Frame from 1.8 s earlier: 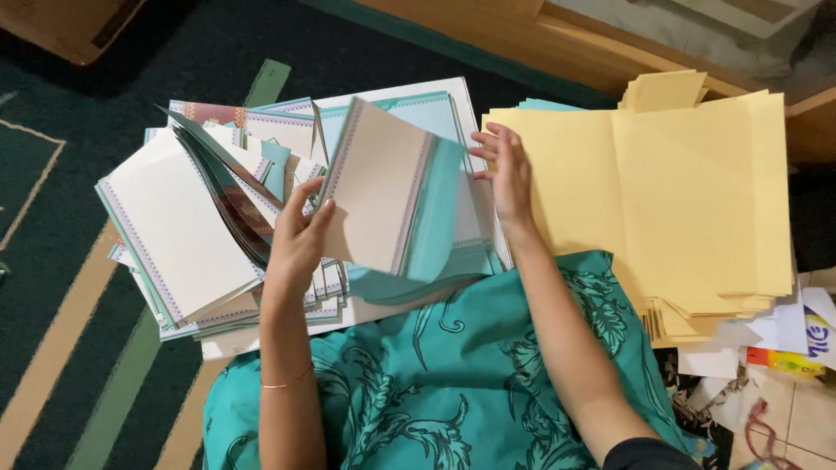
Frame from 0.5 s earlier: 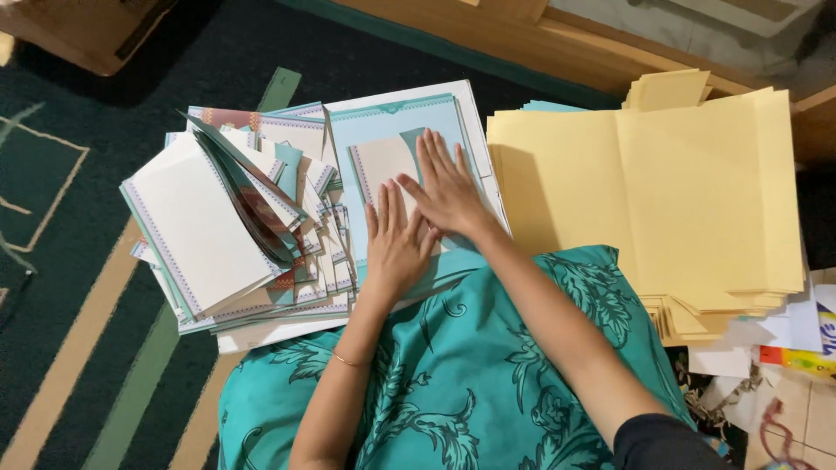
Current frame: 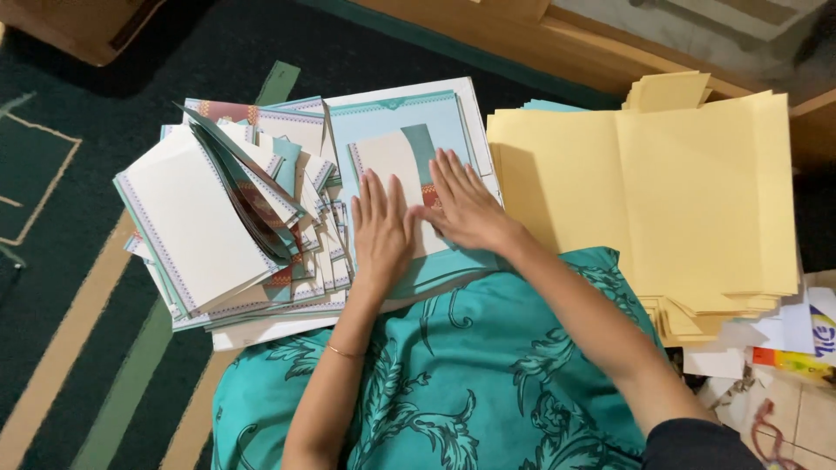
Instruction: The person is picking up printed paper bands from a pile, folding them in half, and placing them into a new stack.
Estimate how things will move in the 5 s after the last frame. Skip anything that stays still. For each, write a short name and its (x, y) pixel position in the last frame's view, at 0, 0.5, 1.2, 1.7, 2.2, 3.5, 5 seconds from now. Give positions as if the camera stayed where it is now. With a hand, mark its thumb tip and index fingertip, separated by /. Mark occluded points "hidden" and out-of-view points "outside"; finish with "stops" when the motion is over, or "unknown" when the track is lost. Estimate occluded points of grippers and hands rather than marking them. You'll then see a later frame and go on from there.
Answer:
cream and teal printed card: (400, 193) (398, 195) (400, 195) (400, 196) (277, 160) (196, 223) (196, 223)
cream and teal printed card: (398, 117) (398, 117) (398, 117) (398, 117) (398, 117) (398, 117) (423, 196)
left hand: (415, 207)/(397, 176) (422, 204)/(412, 172) (428, 209)/(418, 174) (376, 205)/(353, 169) (259, 194)/(205, 158) (381, 222)/(351, 177) (350, 204)/(365, 188)
right hand: (409, 209)/(430, 163) (414, 222)/(430, 179) (425, 188)/(422, 153) (424, 190)/(423, 153) (435, 169)/(430, 152) (422, 184)/(433, 154) (474, 168)/(459, 154)

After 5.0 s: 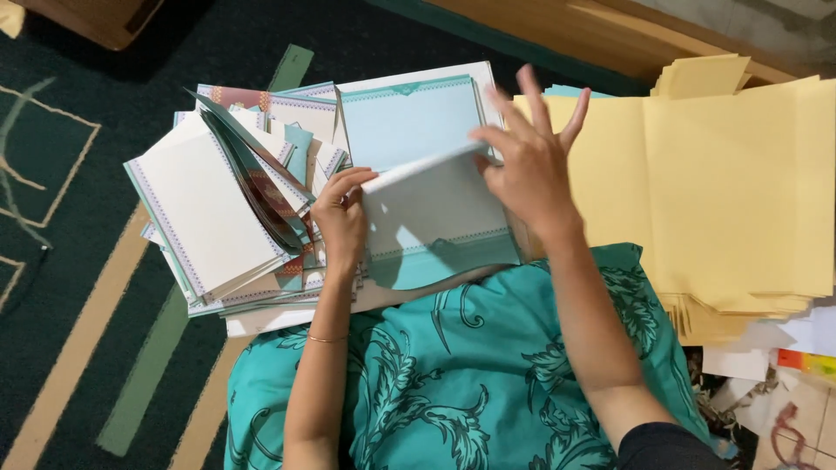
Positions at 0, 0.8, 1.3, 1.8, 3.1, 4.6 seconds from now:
cream and teal printed card: (425, 189) (435, 216) (434, 217) (432, 217) (412, 168) (421, 165)
left hand: (359, 191)/(374, 174) (424, 208)/(423, 169) (427, 203)/(407, 170) (437, 213)/(403, 169) (430, 222)/(436, 172) (398, 200)/(398, 170)
right hand: (487, 155)/(471, 140) (423, 214)/(418, 168) (428, 186)/(455, 149) (458, 154)/(492, 131) (417, 180)/(430, 153) (412, 167)/(433, 118)

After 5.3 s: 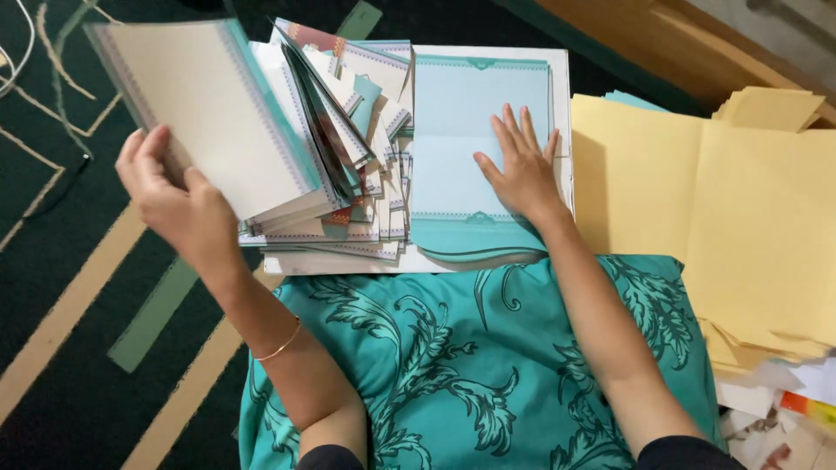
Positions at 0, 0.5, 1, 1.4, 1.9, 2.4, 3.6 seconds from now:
cream and teal printed card: (206, 120) (262, 141) stops
cream and teal printed card: (478, 159) (478, 159) (478, 159) (478, 159) (478, 159) (504, 155) (518, 202)
left hand: (181, 170)/(167, 130) (243, 167)/(224, 138) (422, 151)/(403, 117) (447, 178)/(420, 129) (449, 183)/(421, 129) (434, 154)/(438, 145) (474, 194)/(479, 158)
right hand: (479, 153)/(492, 115) (474, 155)/(491, 120) (472, 159)/(549, 108) (473, 157)/(552, 111) (476, 156)/(553, 110) (505, 125)/(604, 57) (481, 184)/(485, 147)

